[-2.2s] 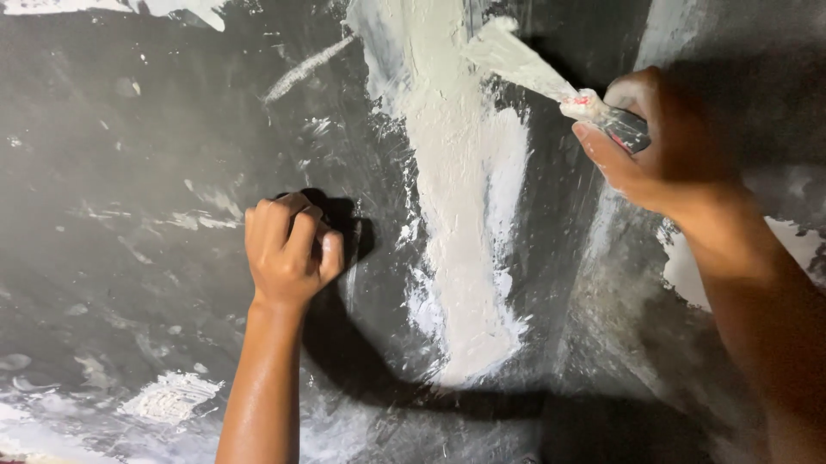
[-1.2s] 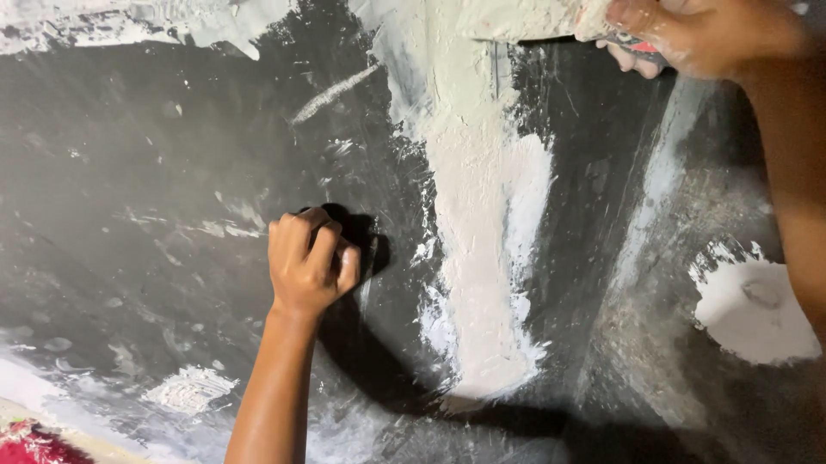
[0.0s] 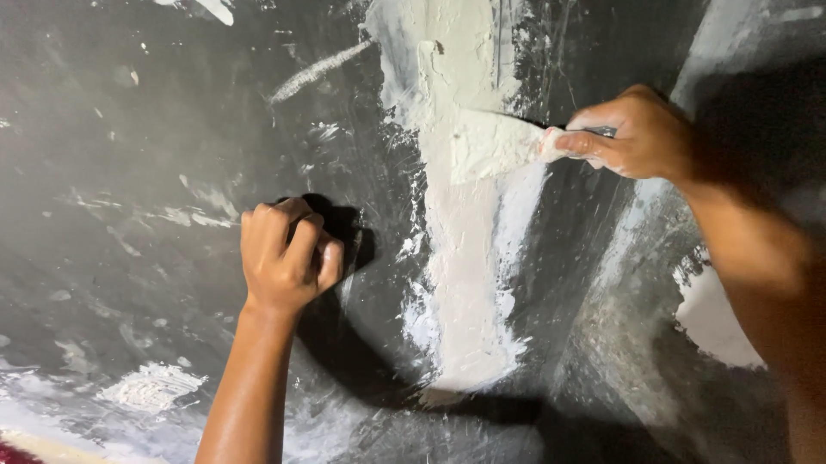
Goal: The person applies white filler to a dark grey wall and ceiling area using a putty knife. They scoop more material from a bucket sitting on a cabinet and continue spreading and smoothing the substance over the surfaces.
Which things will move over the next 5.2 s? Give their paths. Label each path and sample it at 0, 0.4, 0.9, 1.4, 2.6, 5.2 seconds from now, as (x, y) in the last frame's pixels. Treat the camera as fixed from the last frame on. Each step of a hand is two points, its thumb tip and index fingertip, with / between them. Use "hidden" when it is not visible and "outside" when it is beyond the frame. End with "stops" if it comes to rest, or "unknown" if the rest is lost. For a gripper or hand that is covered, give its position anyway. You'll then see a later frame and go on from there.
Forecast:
putty knife: (529, 143) (488, 112) (471, 205) (425, 132) (349, 201) (500, 27)
left hand: (330, 235)/(320, 224) (331, 235)/(320, 223) (330, 237)/(319, 224) (382, 234)/(365, 217) (342, 296)/(311, 291) (346, 249)/(344, 232)
right hand: (565, 142)/(563, 146) (533, 136)/(523, 170) (499, 236)/(490, 255) (412, 193)/(407, 177) (341, 250)/(328, 252) (535, 7)/(552, 40)

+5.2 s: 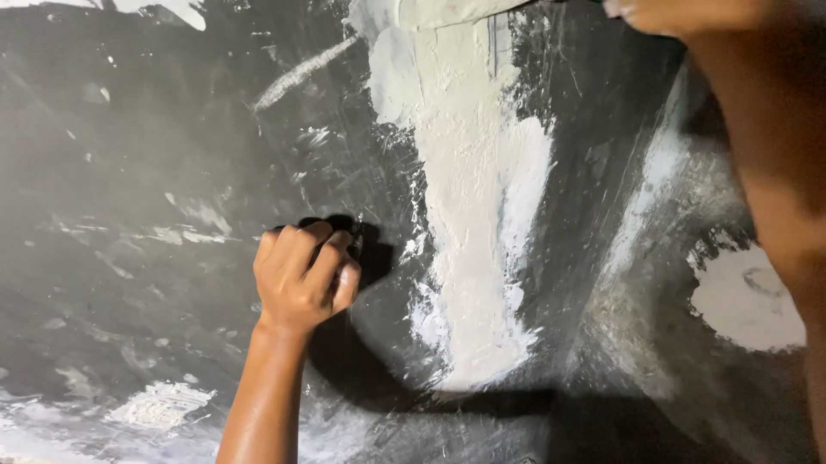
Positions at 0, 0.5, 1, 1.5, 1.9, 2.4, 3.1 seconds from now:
putty knife: (497, 6) (629, 42) (503, 141) (558, 54) (565, 149) (535, 158) (529, 96)
right hand: outside/(554, 16) (589, 61)/(585, 86) (542, 178)/(548, 204) (562, 60)/(540, 34) (587, 179)/(601, 219) (557, 190)/(588, 229) (548, 138)/(568, 184)

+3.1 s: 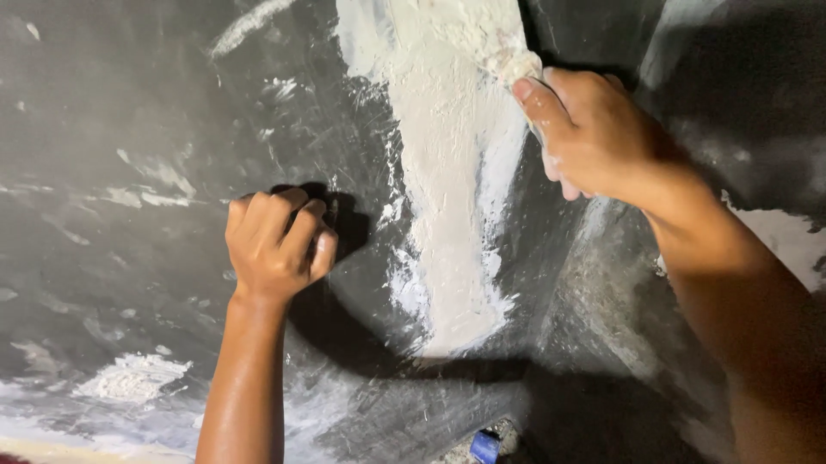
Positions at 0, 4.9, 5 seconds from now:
right hand: (522, 94)/(541, 142) outside outside

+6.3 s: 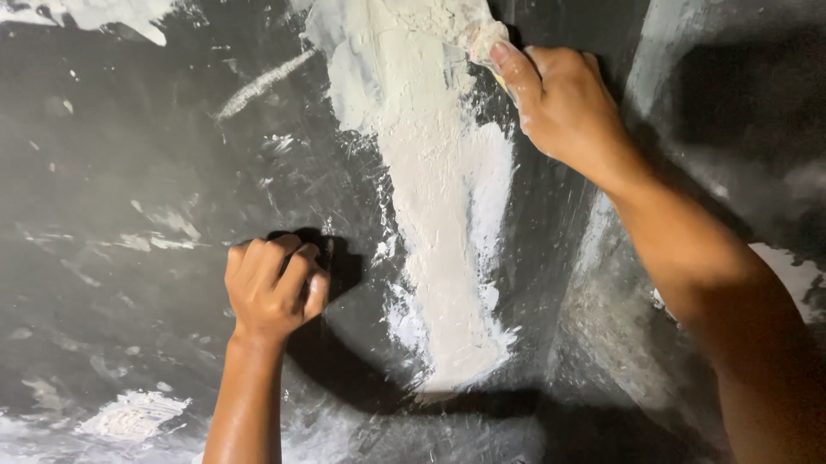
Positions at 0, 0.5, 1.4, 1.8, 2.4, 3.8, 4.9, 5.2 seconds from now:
putty knife: (471, 28) (529, 179) (615, 364) (651, 402) outside hidden hidden hidden
left hand: (318, 264)/(312, 253) (319, 265)/(314, 251) (504, 367)/(511, 360) (570, 348)/(581, 335) (725, 407)/(756, 400) unknown
right hand: (502, 50)/(530, 102) (561, 205)/(553, 231) (629, 396)/(629, 390) (661, 435)/(677, 431) outside unknown

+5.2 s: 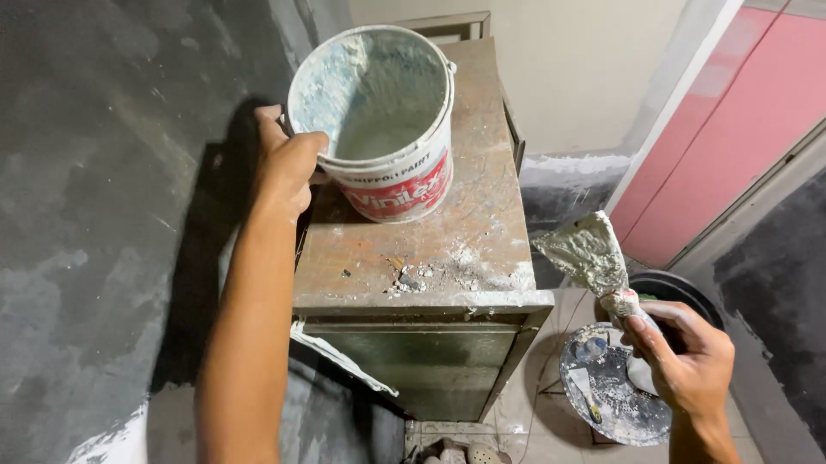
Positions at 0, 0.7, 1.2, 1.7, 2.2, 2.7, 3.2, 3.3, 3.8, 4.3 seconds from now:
putty knife: (609, 286) (611, 283) (540, 225) (467, 202) (423, 177) hidden hidden hidden (406, 187) hidden
white and red paint bucket: (381, 126) (405, 146) (424, 157) (411, 169) (398, 167) stops
left hand: (319, 141)/(294, 114) (318, 171)/(310, 130) (351, 172)/(351, 131) (346, 185)/(348, 145) (342, 185)/(336, 143) (344, 182)/(333, 144) (347, 181)/(342, 148) (346, 180)/(338, 144) (336, 179)/(325, 147) (342, 179)/(334, 149)
right hand: (635, 321)/(636, 306) (637, 312)/(635, 304) (581, 264)/(584, 225) (505, 229)/(505, 192) (468, 186)/(455, 166) (420, 185)/(426, 178) (430, 176)/(437, 172) (411, 190)/(421, 184) (422, 195)/(431, 191) (419, 200)/(426, 191)

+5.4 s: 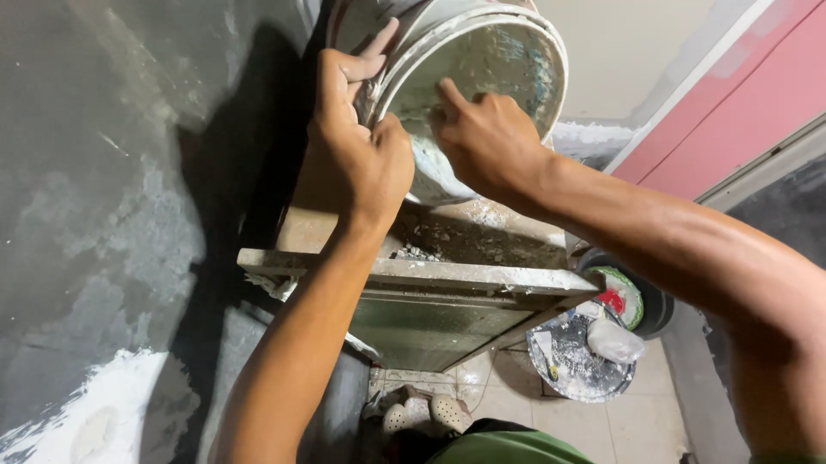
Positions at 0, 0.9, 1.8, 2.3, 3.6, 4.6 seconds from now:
putty knife: hidden (478, 111) (482, 81) (564, 48) (567, 66) (566, 64)
white and red paint bucket: (454, 90) (469, 86) (486, 62) (500, 42) (522, 40) (520, 44)
left hand: (381, 120)/(376, 89) (376, 101)/(377, 60) (391, 58)/outside (401, 20)/outside (426, 6)/outside (427, 16)/outside
right hand: (444, 129)/(445, 121) (506, 112)/(507, 113) (515, 78)/(524, 65) (592, 88)/(616, 71) (589, 116)/(606, 111) (602, 100)/(614, 101)

